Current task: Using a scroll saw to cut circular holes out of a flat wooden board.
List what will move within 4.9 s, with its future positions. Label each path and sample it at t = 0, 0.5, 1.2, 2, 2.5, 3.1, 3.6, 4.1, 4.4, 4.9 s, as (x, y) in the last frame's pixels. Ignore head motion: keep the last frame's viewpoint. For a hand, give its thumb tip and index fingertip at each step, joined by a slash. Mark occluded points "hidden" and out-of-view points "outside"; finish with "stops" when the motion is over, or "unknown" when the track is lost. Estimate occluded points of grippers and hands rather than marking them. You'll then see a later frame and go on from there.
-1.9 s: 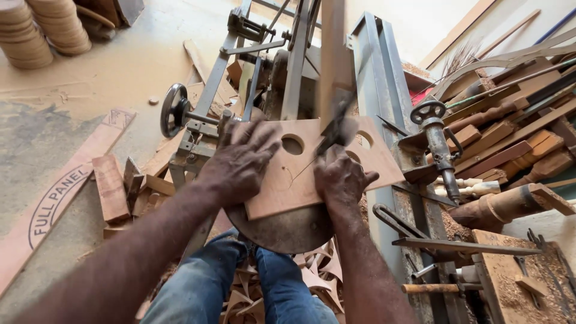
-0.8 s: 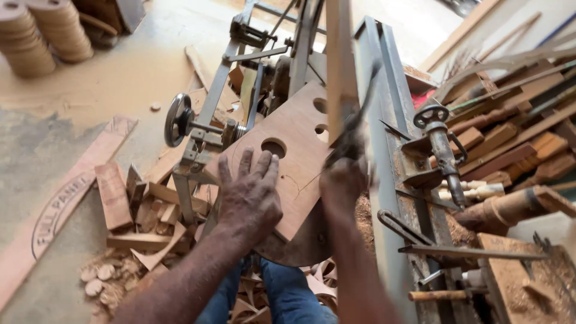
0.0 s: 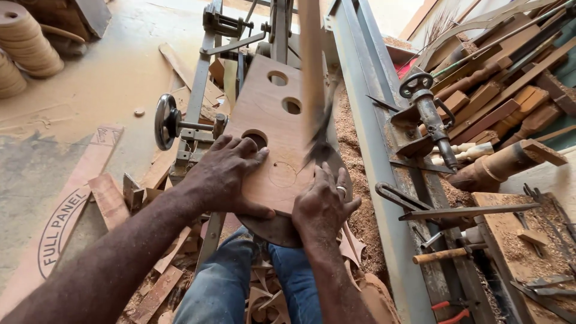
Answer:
rectangular plywood board with round holes: (275, 137) (261, 136) (239, 138) (214, 145) (194, 152) (189, 177) (195, 174) (186, 206) (194, 222) (217, 236)
left hand: (268, 225)/(262, 149) (280, 225)/(255, 154) (277, 230)/(252, 164) (310, 214)/(255, 176) (309, 207)/(254, 177) (280, 140)/(263, 122) (292, 152)/(263, 132) (285, 147)/(255, 132) (280, 145)/(259, 130) (274, 145)/(261, 132)
right hand: (314, 180)/(322, 167) (315, 174)/(319, 161) (324, 167)/(328, 151) (330, 150)/(329, 147) (314, 138)/(334, 99) (308, 128)/(331, 101) (312, 189)/(327, 171) (313, 182)/(321, 165) (314, 174)/(320, 159) (315, 165)/(315, 149)

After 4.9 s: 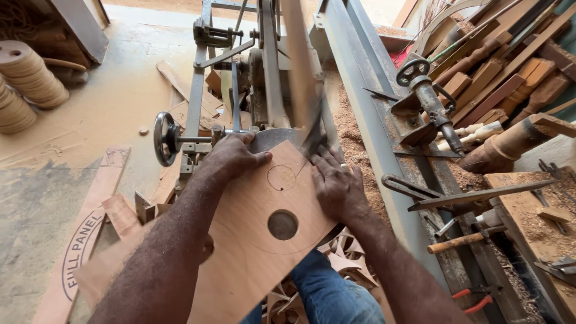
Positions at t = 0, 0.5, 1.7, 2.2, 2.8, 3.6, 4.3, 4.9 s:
rectangular plywood board with round holes: (225, 252) (250, 251) (295, 255) (315, 245) (324, 238) (323, 221) (323, 216) (324, 216)
left hand: (270, 156)/(257, 144) (265, 160)/(265, 148) (258, 178)/(251, 169) (258, 178)/(245, 169) (262, 185)/(254, 161) (257, 183)/(242, 161) (255, 185)/(236, 162) (255, 185)/(237, 164)
right hand: (314, 171)/(312, 154) (317, 157)/(326, 145) (300, 144)/(296, 132) (290, 136)/(287, 125) (282, 134)/(283, 128) (266, 121)/(272, 129) (266, 114)/(272, 113) (269, 117)/(276, 115)

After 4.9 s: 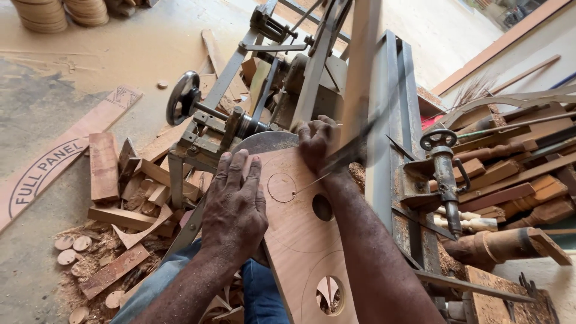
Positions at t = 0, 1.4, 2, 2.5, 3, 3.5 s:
rectangular plywood board with round holes: (311, 248) (337, 247) (333, 244) (368, 246) (346, 233) (331, 231)
small round wooden disc: (282, 187) (300, 190) (287, 216) (271, 247) hidden hidden
left hand: (260, 186)/(251, 158) (314, 186)/(263, 140) (275, 149)/(267, 119) (296, 246)/(274, 203) unknown
right hand: (302, 125)/(308, 127) (409, 313)/(411, 305) (409, 315)/(410, 306) (440, 315)/(429, 296) (317, 225)/(322, 220) (361, 267)/(369, 271)

